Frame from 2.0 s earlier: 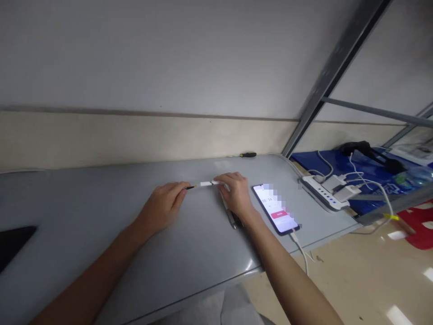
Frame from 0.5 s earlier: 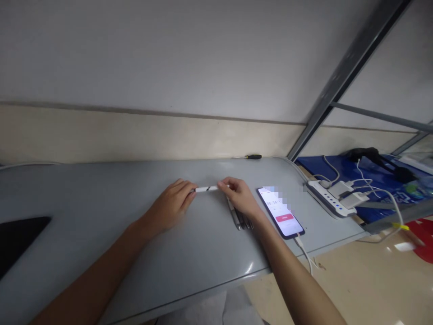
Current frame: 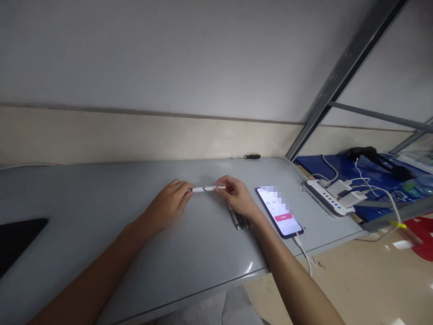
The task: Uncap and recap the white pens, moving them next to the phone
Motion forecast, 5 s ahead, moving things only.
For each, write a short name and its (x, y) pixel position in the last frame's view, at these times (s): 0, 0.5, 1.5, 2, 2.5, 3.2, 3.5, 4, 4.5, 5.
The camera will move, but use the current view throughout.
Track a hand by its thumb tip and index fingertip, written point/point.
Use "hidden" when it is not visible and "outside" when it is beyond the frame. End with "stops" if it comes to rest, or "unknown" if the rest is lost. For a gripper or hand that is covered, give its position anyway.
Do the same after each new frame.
white pen with grey grip: (200, 190) (200, 190) (206, 189) (233, 192) (233, 192) (233, 192) (233, 192) (223, 195) (224, 210) (229, 214)
left hand: (193, 193)/(194, 195) (194, 193)/(195, 196) (199, 200)/(199, 194) (199, 201)/(197, 199) (198, 200)/(196, 205) stops
right hand: (214, 188)/(216, 187) (216, 185)/(218, 193) (222, 178)/(222, 185) (232, 172)/(231, 167) (233, 171)/(231, 162) (233, 171)/(230, 162) (233, 171)/(231, 164) (217, 184)/(214, 172) (218, 195)/(223, 179) (226, 197)/(228, 185)

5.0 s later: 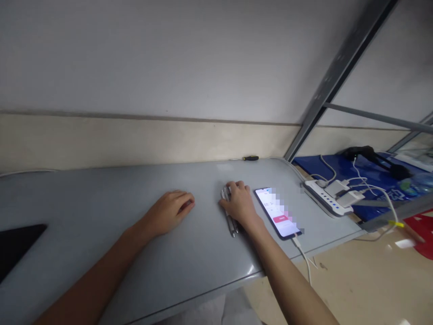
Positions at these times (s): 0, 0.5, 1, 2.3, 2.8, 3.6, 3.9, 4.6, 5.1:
bunch of white pens: (233, 222) (239, 209) (230, 228) (191, 191) (191, 192) (187, 201) (191, 203) (187, 192) (187, 192)
left hand: (194, 203)/(193, 208) (195, 204)/(194, 209) (196, 205)/(196, 211) (206, 212)/(209, 193) (201, 220)/(213, 206) (199, 208)/(201, 207) (203, 215)/(203, 210) (193, 203)/(190, 198) (193, 205)/(188, 200)
right hand: (224, 200)/(227, 187) (226, 202)/(219, 189) (215, 203)/(218, 187) (177, 194)/(186, 190) (182, 200)/(183, 195) (183, 185)/(191, 192) (179, 193)/(193, 193) (183, 188)/(190, 193) (184, 190)/(188, 195)

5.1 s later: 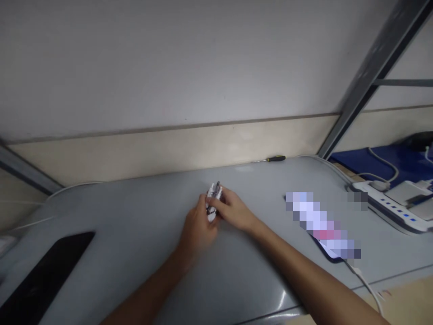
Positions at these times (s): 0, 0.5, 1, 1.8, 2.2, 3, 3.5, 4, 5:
bunch of white pens: (212, 206) (209, 207) (210, 207) (203, 214) (207, 214) (205, 215) (206, 218) (207, 218) (204, 219)
left hand: (217, 213)/(212, 208) (218, 210)/(216, 200) (219, 210)/(223, 198) (219, 204)/(213, 218) (222, 210)/(218, 218) (221, 208)/(218, 219) (224, 213)/(219, 221) (218, 205)/(218, 212) (214, 206)/(212, 219)
right hand: (207, 198)/(212, 202) (206, 198)/(211, 200) (205, 201)/(209, 194) (222, 188)/(219, 181) (212, 190)/(212, 188) (211, 192)/(217, 197) (212, 194)/(217, 200) (213, 192)/(219, 201) (214, 191)/(220, 200)

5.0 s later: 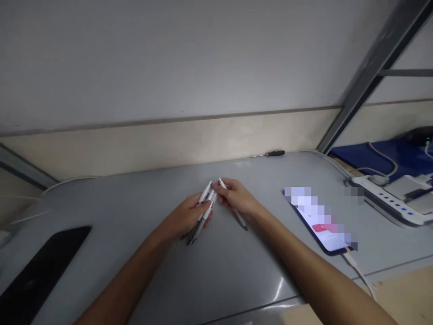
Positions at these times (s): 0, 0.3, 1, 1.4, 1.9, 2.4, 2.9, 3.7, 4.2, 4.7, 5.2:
bunch of white pens: (201, 213) (200, 208) (200, 207) (202, 209) (200, 206) (198, 206) (192, 220) (190, 224) (190, 225) (188, 229) (188, 230)
left hand: (212, 201)/(209, 214) (218, 209)/(217, 206) (212, 205)/(213, 206) (215, 207)/(212, 205) (206, 203)/(203, 207) (204, 204)/(198, 193) (202, 203)/(197, 194) (205, 200)/(204, 195) stops
right hand: (211, 185)/(218, 195) (211, 184)/(216, 196) (208, 183)/(212, 195) (210, 191)/(211, 196) (207, 188)/(208, 189) stops

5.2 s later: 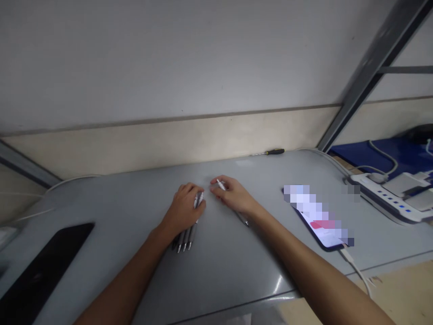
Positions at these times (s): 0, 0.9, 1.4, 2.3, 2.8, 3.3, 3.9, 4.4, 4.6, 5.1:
white pen with grey grip: (232, 202) (232, 202) (233, 203) (232, 203) (232, 202) (232, 202) (233, 201) (234, 204) (234, 203) (214, 185)
left hand: (202, 200)/(206, 192) (202, 193)/(203, 193) (201, 189)/(202, 194) (203, 192)/(201, 194) (205, 198)/(205, 191) (202, 198)/(204, 192) (199, 199)/(202, 193) (201, 198)/(202, 188) (207, 197)/(208, 188) (210, 194)/(211, 188)
right hand: (211, 189)/(210, 185) (211, 188)/(209, 185) (211, 189)/(209, 186) (210, 190)/(209, 186) (211, 189)/(209, 186) (212, 188)/(210, 186) (212, 186)/(210, 185) (219, 179)/(214, 183) (218, 179)/(215, 183) (230, 162)/(236, 172)

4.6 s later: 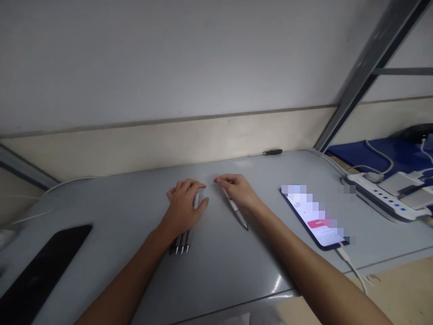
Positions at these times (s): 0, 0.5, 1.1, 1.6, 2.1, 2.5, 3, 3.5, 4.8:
white pen with grey grip: (232, 204) (212, 186) (208, 187) (206, 188) (210, 190) (211, 190) (211, 190) (216, 187) (213, 191)
left hand: (205, 198)/(206, 189) (208, 194)/(209, 189) (199, 189)/(205, 189) (196, 189)/(198, 196) (205, 193)/(207, 193) (206, 193)/(207, 195) (205, 193)/(207, 195) (205, 193)/(213, 189) (208, 195)/(209, 196)
right hand: (216, 180)/(213, 184) (227, 163)/(233, 173) (221, 181)/(223, 196) (219, 189)/(218, 191) (222, 187)/(224, 194) (222, 192)/(220, 188) (218, 192)/(214, 190) (228, 189)/(222, 188) (220, 192)/(213, 189)

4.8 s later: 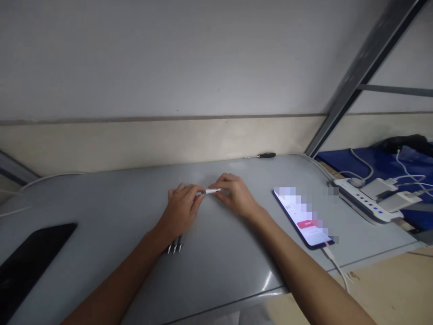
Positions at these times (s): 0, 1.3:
left hand: (203, 195)/(204, 196) (200, 191)/(198, 188)

